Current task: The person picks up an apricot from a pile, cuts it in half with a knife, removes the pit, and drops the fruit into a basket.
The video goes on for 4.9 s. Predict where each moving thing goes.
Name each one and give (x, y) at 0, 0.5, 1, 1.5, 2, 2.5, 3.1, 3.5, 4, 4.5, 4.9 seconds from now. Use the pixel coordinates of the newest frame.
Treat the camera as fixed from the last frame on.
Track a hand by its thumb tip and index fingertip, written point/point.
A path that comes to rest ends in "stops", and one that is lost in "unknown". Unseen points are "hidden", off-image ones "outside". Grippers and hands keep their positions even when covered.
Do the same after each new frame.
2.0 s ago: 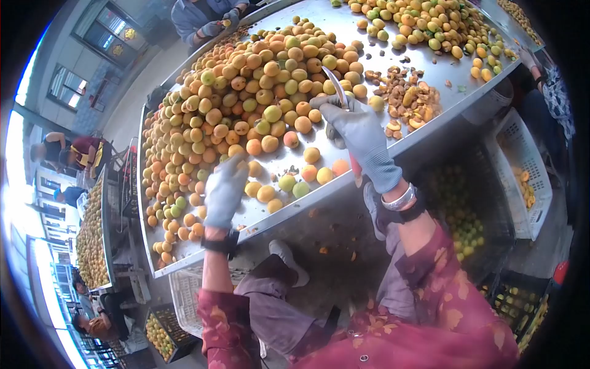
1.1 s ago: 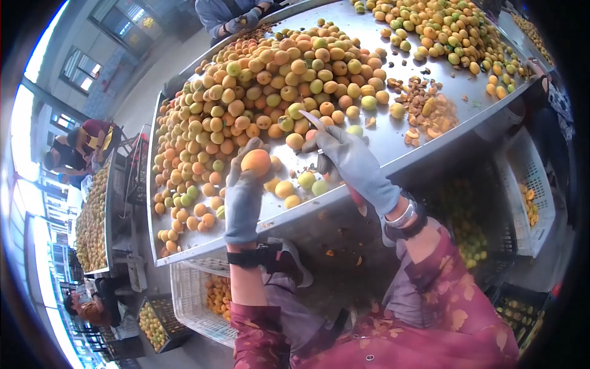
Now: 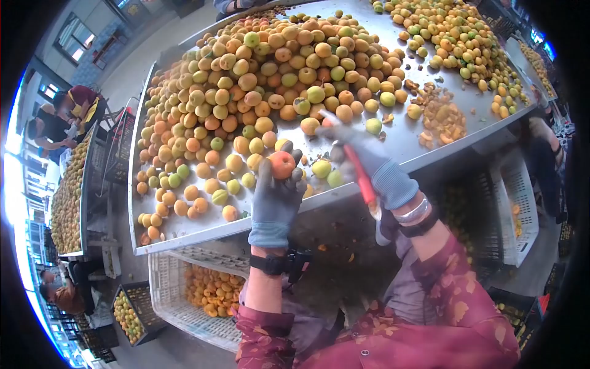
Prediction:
red-handled curved knife: (351, 160) (322, 159) (307, 162) (300, 172) (323, 170) (313, 181) (310, 189) (312, 192) (316, 187) (315, 184) (308, 190)
orange-red apricot: (281, 165) (281, 169) (289, 173) (289, 179) (272, 174) (273, 174) (272, 181) (272, 181) (273, 173) (283, 172) (280, 174)
left hand: (259, 158)/(286, 147) (260, 162)/(285, 148) (270, 167)/(289, 160) (281, 177)/(287, 166) (250, 164)/(278, 153) (278, 175)/(272, 157) (249, 165)/(265, 169) (251, 166)/(268, 168) (267, 166)/(278, 153) (268, 165)/(292, 160) (261, 164)/(288, 157)
right hand: (331, 133)/(327, 143) (310, 155)/(305, 128) (300, 163)/(289, 147) (291, 173)/(283, 151) (313, 157)/(303, 157) (306, 186)/(305, 178) (302, 192)/(300, 184) (304, 194)/(303, 185) (309, 190)/(309, 180) (312, 190)/(311, 183) (309, 195)/(306, 183)

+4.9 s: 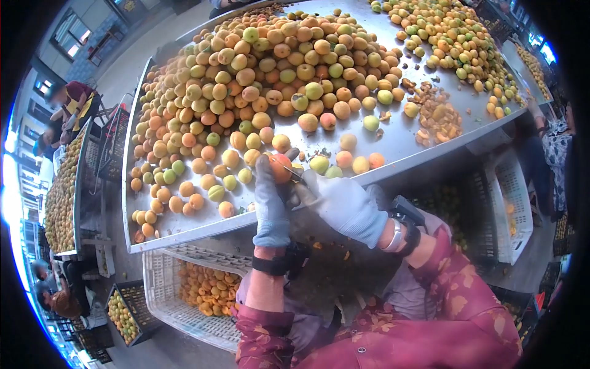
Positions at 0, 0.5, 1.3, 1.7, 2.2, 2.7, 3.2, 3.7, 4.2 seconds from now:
red-handled curved knife: (308, 184) (307, 187) (312, 188) (322, 164) (342, 152) (257, 177) (340, 139) (344, 151) (332, 169)
orange-red apricot: (279, 169) (277, 170) (262, 168) (308, 182) (250, 179) (243, 185) (270, 186) (281, 186) (278, 186)
left hand: (260, 158)/(287, 151) (253, 156)/(285, 154) (252, 163)/(275, 155) (319, 186)/(303, 164) (238, 179)/(259, 152) (230, 178)/(237, 159) (246, 166)/(286, 161) (263, 165)/(296, 164) (261, 166)/(281, 166)
right hand: (309, 190)/(305, 178) (302, 195)/(307, 187) (296, 194)/(296, 182) (302, 171)/(301, 162) (321, 137)/(309, 118) (225, 189)/(210, 173) (340, 117)/(311, 115) (332, 137)/(319, 127) (310, 170)/(302, 159)

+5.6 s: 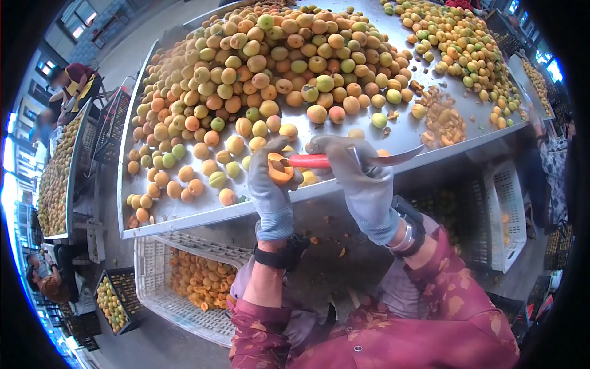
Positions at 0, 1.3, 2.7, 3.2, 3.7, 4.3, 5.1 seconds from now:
red-handled curved knife: (346, 161) (331, 160) (405, 130) (399, 134) (393, 139) (355, 155) (335, 157)
orange-red apricot: (279, 169) (306, 185) hidden hidden hidden hidden hidden
left hand: (258, 152)/(282, 144) (298, 167)/(306, 157) (191, 250)/(186, 238) (313, 161)/(310, 147) (304, 154)/(303, 138) (290, 150)/(284, 118) (299, 152)/(282, 117)
right hand: (338, 152)/(323, 145) (316, 167)/(320, 155) (397, 106)/(387, 113) (386, 119)/(378, 120) (380, 115)/(371, 124) (339, 148)/(330, 150) (327, 172)/(313, 158)

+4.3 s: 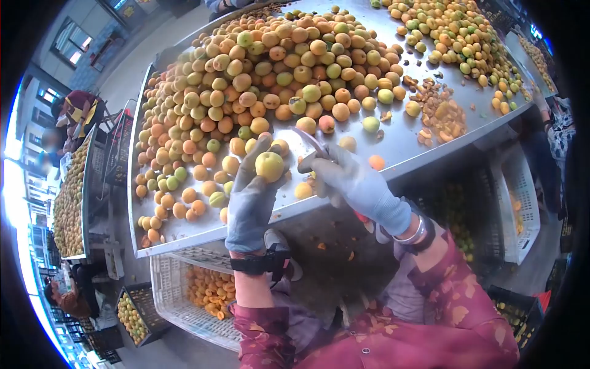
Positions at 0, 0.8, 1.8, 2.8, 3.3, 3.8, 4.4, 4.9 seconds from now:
red-handled curved knife: (334, 173) (315, 174) (313, 179) (303, 182) stops
left hand: (266, 176)/(262, 142) (277, 176)/(260, 141) (282, 179)/(262, 144) (276, 174)/(266, 146) (273, 172)/(273, 149) (270, 168)/(282, 155) (268, 167)/(277, 157) (257, 164)/(293, 159)
right hand: (315, 168)/(309, 169) (309, 191)/(294, 179) (314, 193)/(305, 182) (301, 196)/(298, 186) (298, 198)/(295, 188) (300, 199)/(293, 186) (308, 201)/(296, 188) (303, 197)/(297, 188)

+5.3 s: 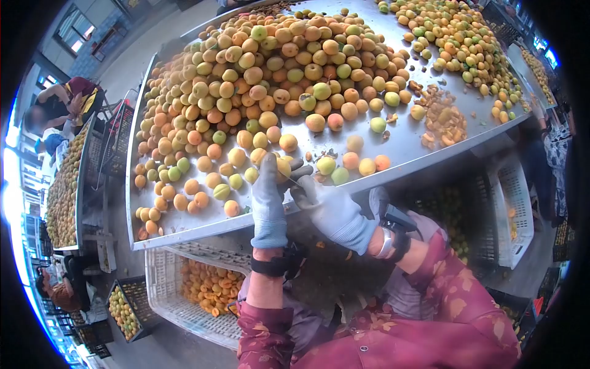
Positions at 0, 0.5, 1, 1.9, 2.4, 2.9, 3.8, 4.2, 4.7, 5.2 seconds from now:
red-handled curved knife: (302, 187) (307, 189) (312, 182) (311, 180) (305, 186) (313, 185) (317, 189) (317, 194) (320, 195) (334, 186)
yellow-green apricot: (280, 171) (277, 173) (278, 165) (288, 167) (289, 172) (292, 173) (302, 183) (303, 188) (305, 191) (309, 205)
left hand: (268, 157)/(289, 160) (262, 165)/(291, 154) (278, 163)/(281, 148) (277, 165)/(280, 164) (280, 165)/(288, 156) (303, 168)/(293, 151) (318, 185)/(301, 175) (320, 189)/(299, 179) (321, 187)/(308, 185) (323, 205)/(309, 190)
right hand: (296, 198)/(304, 192) (295, 195)/(295, 187) (300, 190)/(306, 180) (312, 193)/(304, 182) (302, 194)/(306, 183) (303, 187)/(303, 167) (313, 196)/(301, 169) (315, 196)/(305, 174) (315, 198)/(306, 180) (324, 203)/(312, 193)

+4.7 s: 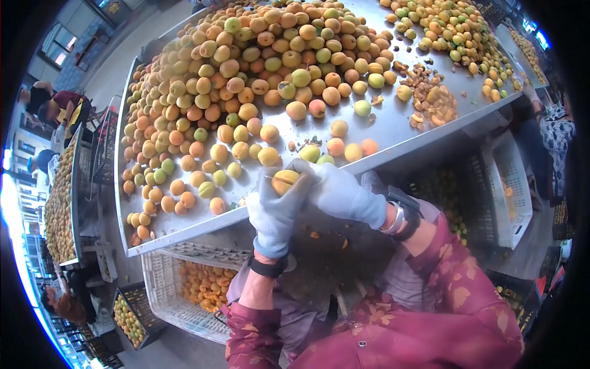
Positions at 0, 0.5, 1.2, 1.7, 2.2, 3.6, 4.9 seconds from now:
red-handled curved knife: (302, 186) (316, 175) (338, 171) (340, 175) (312, 190) (281, 189) (271, 187)
yellow-green apricot: (286, 183) (291, 198) (275, 167) (258, 161) (246, 169) (254, 176) (256, 174)
left hand: (302, 178)/(288, 176) (305, 197)/(289, 182) (283, 182)/(278, 148) (257, 169)/(262, 149) (221, 161)/(259, 145) (225, 164)/(249, 157) (228, 170)/(248, 156)
right hand: (297, 190)/(286, 171) (306, 194)/(294, 184) (315, 140)/(304, 161) (316, 137)/(288, 151) (293, 172)/(282, 185) (268, 187)/(272, 141) (265, 184)/(265, 145)

